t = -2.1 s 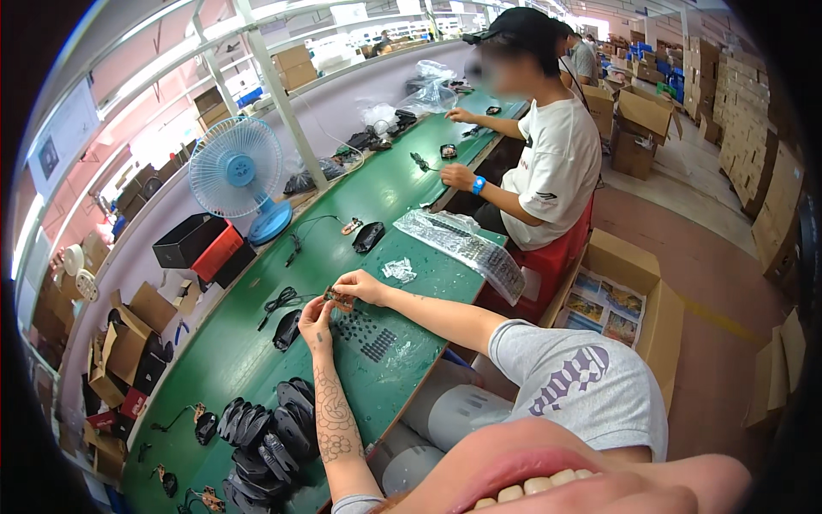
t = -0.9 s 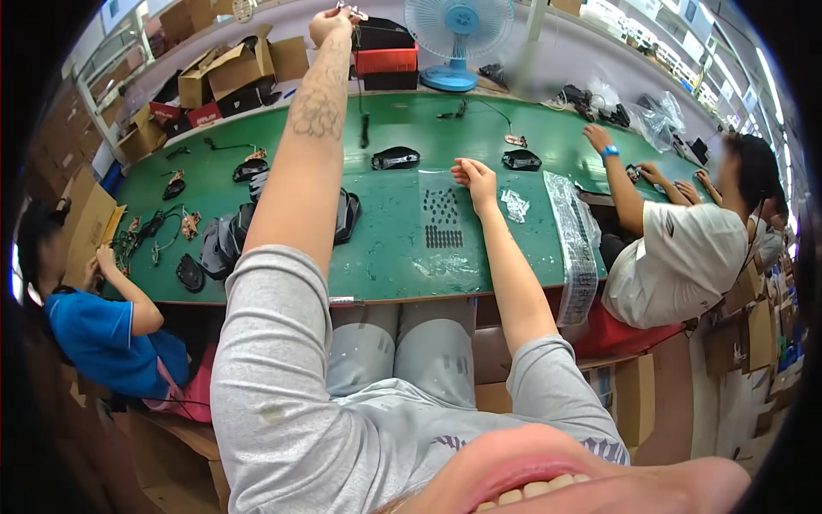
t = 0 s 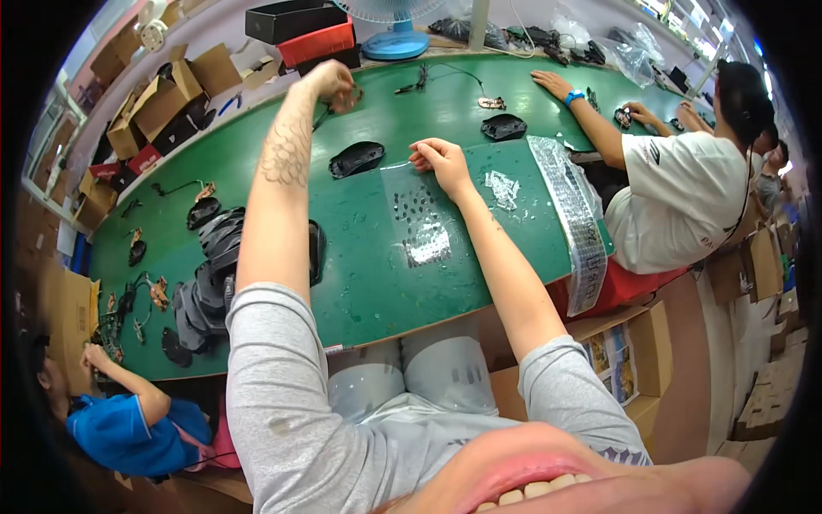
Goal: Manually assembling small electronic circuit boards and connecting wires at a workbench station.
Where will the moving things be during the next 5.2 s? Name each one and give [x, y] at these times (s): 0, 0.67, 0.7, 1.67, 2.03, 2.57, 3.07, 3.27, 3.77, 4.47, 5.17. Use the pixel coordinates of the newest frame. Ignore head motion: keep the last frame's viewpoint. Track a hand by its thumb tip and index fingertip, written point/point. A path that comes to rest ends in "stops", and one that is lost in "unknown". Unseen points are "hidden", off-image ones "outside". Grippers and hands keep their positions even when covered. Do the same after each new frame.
orange circuit board with black USB cable: [349, 98] [357, 124] stops
orange circuit board with black USB cable: [205, 191] [205, 191] [205, 191] [205, 191] [216, 185] [228, 155] [378, 157] [386, 170] [385, 175] [403, 177] [402, 179]
left hand: [346, 78]/[349, 75] [248, 126]/[258, 109] [242, 133]/[250, 114] [230, 156]/[210, 178] [213, 175]/[216, 195] [293, 153]/[295, 158] [381, 151]/[380, 149] [391, 179]/[385, 178] [387, 181]/[380, 178] [400, 187]/[400, 178] [401, 190]/[400, 179]
right hand: [423, 147]/[413, 150] [421, 147]/[415, 146] [420, 148]/[414, 147] [437, 191]/[433, 187] [419, 196]/[413, 187] [421, 200]/[419, 191] [413, 186]/[411, 177] [414, 196]/[413, 187] [413, 200]/[414, 188] [427, 172]/[442, 158] [424, 173]/[441, 162]

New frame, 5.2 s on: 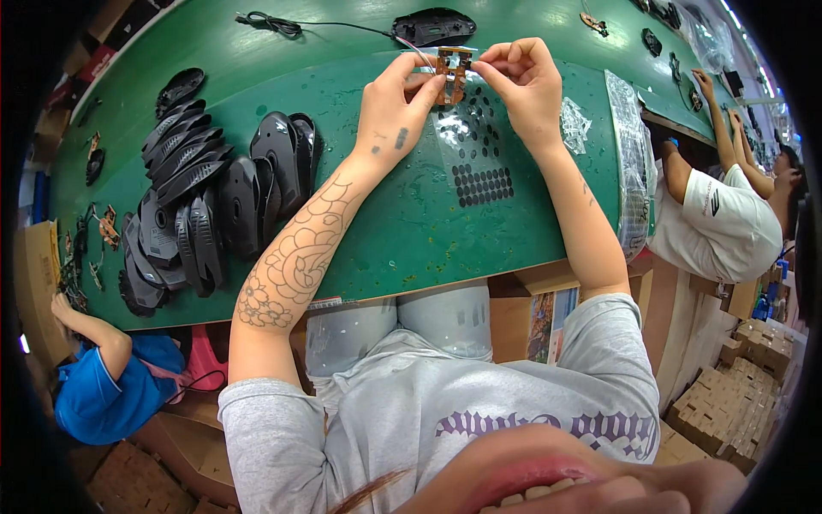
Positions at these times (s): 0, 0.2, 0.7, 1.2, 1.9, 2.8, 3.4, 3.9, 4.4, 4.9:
orange circuit board with black USB cable: [452, 75] [453, 75] [455, 77] [479, 56] [466, 62] [442, 63] [449, 55] [458, 58] [454, 71] [455, 81]
left hand: [440, 86]/[438, 70] [440, 85]/[440, 70] [440, 87]/[441, 69] [439, 99]/[432, 88] [450, 104]/[446, 101] [425, 66]/[427, 59] [413, 63]/[416, 59] [440, 60]/[443, 52] [433, 74]/[435, 65] [432, 77]/[431, 73]
right hand: [478, 72]/[508, 65] [480, 71]/[508, 68] [476, 72]/[505, 69] [501, 55]/[516, 53] [489, 61]/[505, 56] [464, 62]/[463, 49] [463, 54]/[456, 39] [475, 55]/[469, 42] [470, 67]/[462, 51] [471, 75]/[465, 57]

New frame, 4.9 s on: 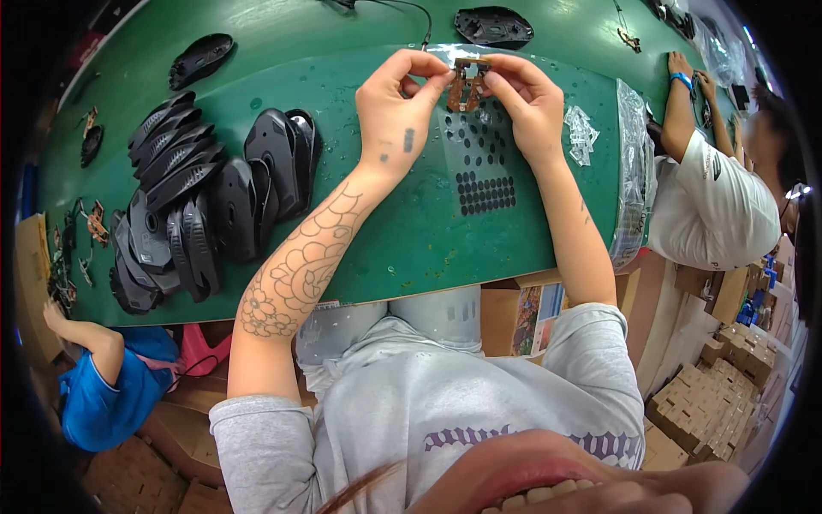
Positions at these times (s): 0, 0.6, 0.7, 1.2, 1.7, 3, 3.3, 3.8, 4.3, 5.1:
orange circuit board with black USB cable: [467, 84] [470, 109] [452, 111] [429, 120] [405, 115] [387, 120] [390, 123] [386, 128] [393, 139] [401, 136]
left hand: [445, 80]/[444, 76] [443, 110]/[437, 109] [426, 116]/[418, 112] [395, 151]/[380, 136] [376, 129]/[338, 136] [358, 130]/[324, 147] [357, 132]/[325, 149] [357, 142]/[323, 162] [370, 137]/[330, 140] [368, 136]/[333, 135]
right hand: [488, 80]/[482, 59] [485, 107]/[477, 87] [471, 115]/[459, 95] [461, 105]/[445, 83] [449, 112]/[435, 93] [432, 127]/[418, 95] [434, 124]/[420, 92] [434, 123]/[420, 98] [706, 42]/[706, 39] [672, 60]/[668, 49]

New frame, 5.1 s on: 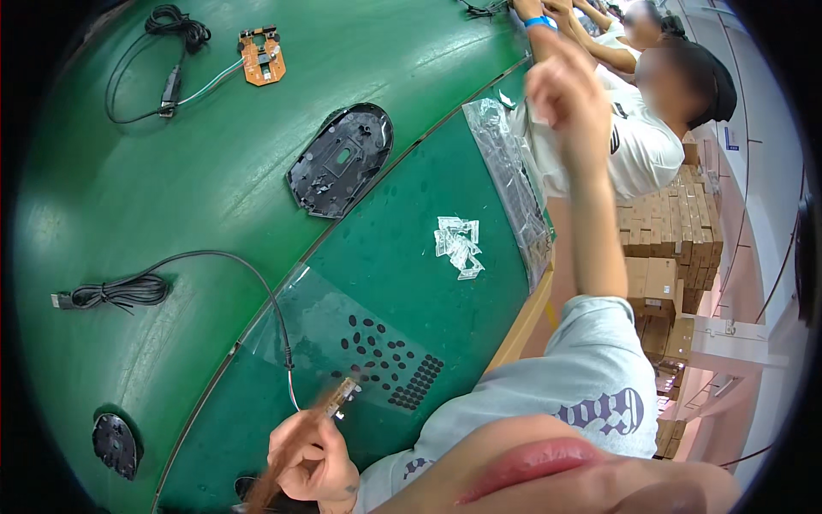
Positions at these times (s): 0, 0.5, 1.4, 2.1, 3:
orange circuit board with black USB cable: [340, 397] [343, 403] [362, 362] stops
left hand: [325, 423]/[310, 450] [326, 425]/[306, 448] [343, 397]/[338, 439] [342, 388]/[344, 431] [342, 394]/[340, 432]
right hand: [548, 77]/[533, 50] [360, 397]/[344, 387] [366, 368]/[359, 357] [361, 350]/[357, 339] [364, 367]/[356, 355]

